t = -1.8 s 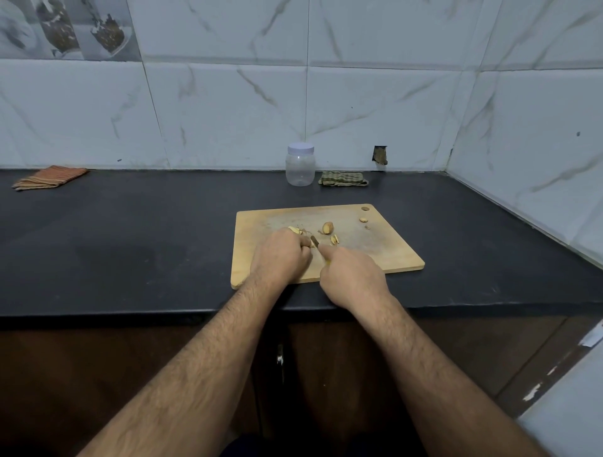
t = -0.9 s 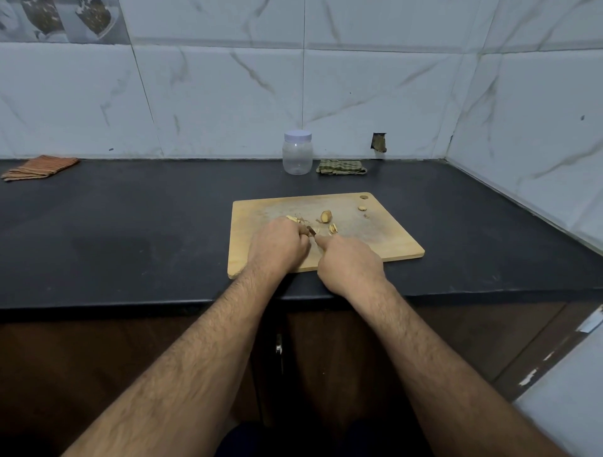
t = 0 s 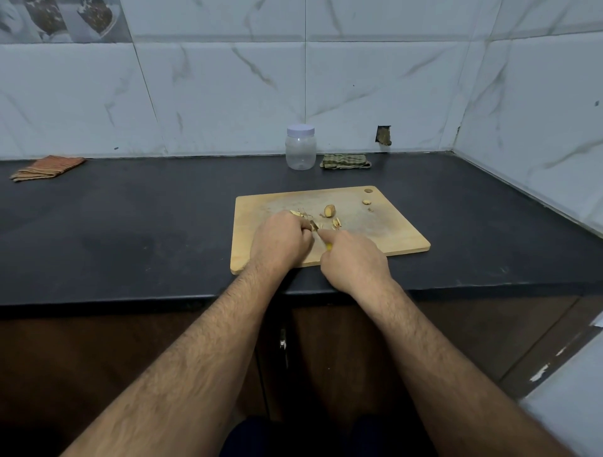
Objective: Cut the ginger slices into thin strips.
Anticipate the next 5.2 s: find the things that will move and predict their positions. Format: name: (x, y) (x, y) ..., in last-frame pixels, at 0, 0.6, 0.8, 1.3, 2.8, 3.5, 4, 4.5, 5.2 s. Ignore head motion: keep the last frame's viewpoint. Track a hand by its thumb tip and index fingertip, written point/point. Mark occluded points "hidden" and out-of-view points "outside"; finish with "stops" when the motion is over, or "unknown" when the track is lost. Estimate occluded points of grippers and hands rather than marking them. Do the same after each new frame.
small knife with yellow handle: (321, 237) (321, 234) (318, 233) (328, 241) (321, 238) (325, 242) (322, 237) (342, 238) (334, 243)
pale yellow ginger slice: (313, 228) (312, 229) (313, 229) (315, 229) (314, 230) (316, 228) (315, 227) (339, 224) (337, 224)
pale yellow ginger slice: hidden hidden hidden hidden hidden hidden hidden (290, 228) (304, 227)
left hand: (302, 227)/(310, 226) (302, 227)/(311, 228) (302, 227)/(312, 227) (303, 227)/(311, 224) (302, 227)/(313, 224) (304, 227)/(310, 233) (291, 225)/(299, 228) (271, 216)/(277, 211) (285, 216)/(292, 204)
right hand: (331, 249)/(317, 221) (331, 247)/(316, 222) (331, 246)/(313, 223) (343, 255)/(325, 227) (332, 248)/(315, 225) (339, 257)/(322, 227) (331, 250)/(317, 223) (353, 255)/(338, 229) (342, 258)/(326, 233)

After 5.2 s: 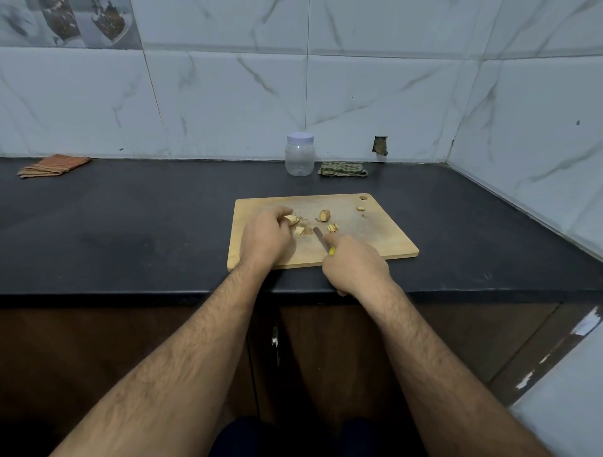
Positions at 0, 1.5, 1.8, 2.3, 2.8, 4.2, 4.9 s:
small knife with yellow handle: (326, 245) (314, 238) (313, 238) (313, 240) (317, 245) (315, 236) (312, 236)
left hand: (281, 219)/(288, 207) (296, 230)/(306, 230) (296, 232)/(306, 233) (295, 235)/(306, 232) (297, 236)/(305, 232) (301, 231)/(300, 232) (302, 231)/(300, 233)
right hand: (333, 259)/(319, 236) (322, 252)/(307, 228) (322, 250)/(307, 230) (322, 256)/(310, 242) (327, 263)/(316, 234) (326, 249)/(311, 221) (323, 248)/(309, 221)

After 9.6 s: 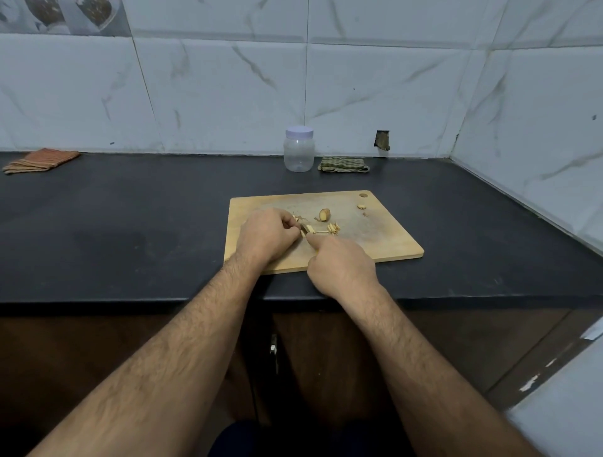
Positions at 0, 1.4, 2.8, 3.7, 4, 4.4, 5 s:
small knife with yellow handle: (310, 239) (310, 239) (313, 245) (341, 241) (337, 241) (318, 242) (318, 241)
pale yellow ginger slice: (333, 228) (333, 228) (333, 228) (341, 226) (348, 227) stops
pale yellow ginger slice: (307, 229) (308, 228) (314, 229) (338, 227) (343, 227) stops
left hand: (295, 229)/(299, 233) (295, 229)/(297, 235) (290, 226)/(297, 224) (271, 220)/(280, 204) (274, 216)/(277, 201) (276, 217)/(286, 196) (287, 216)/(288, 206)
right hand: (321, 254)/(307, 226) (321, 252)/(304, 226) (321, 260)/(309, 228) (349, 256)/(338, 224) (346, 256)/(334, 224) (326, 256)/(314, 227) (325, 257)/(313, 227)

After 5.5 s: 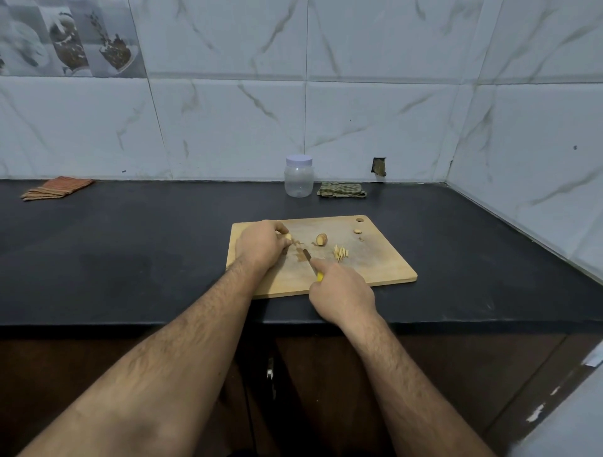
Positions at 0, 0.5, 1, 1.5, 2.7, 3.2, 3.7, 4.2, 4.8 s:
pale yellow ginger slice: (286, 237) (288, 234) (299, 257) (302, 256) stops
left hand: (289, 237)/(288, 234) (287, 231)/(287, 227) (290, 253)/(294, 255) (300, 260)/(301, 253) stops
right hand: (319, 281)/(310, 252) (320, 281)/(311, 252) (326, 282)/(311, 257) (322, 278)/(307, 250) (319, 276)/(305, 251) (331, 290)/(313, 258) (324, 279)/(309, 250) (320, 277)/(304, 249) (326, 287)/(312, 254)

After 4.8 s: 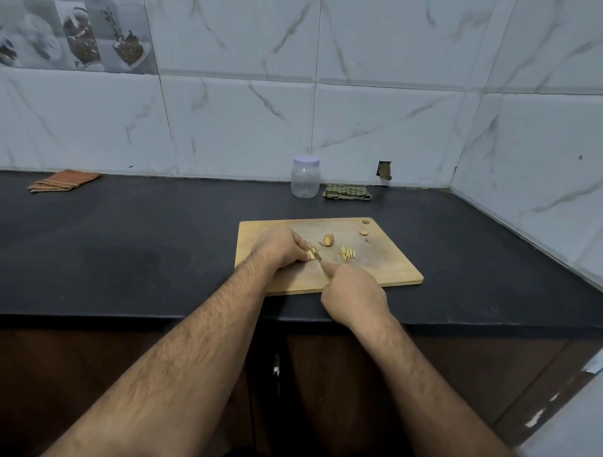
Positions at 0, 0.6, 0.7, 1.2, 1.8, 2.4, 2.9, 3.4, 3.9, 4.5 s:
small knife with yellow handle: (324, 267) (317, 261) (316, 260) (324, 267) (316, 262) (320, 271) (324, 265) (315, 261) (314, 260) (320, 269)
right hand: (335, 286)/(321, 254) (328, 276)/(311, 252) (327, 273)/(309, 251) (333, 283)/(319, 253) (327, 277)/(310, 252) (332, 290)/(316, 265) (333, 283)/(321, 254) (324, 274)/(308, 245) (322, 273)/(307, 247) (330, 290)/(316, 262)

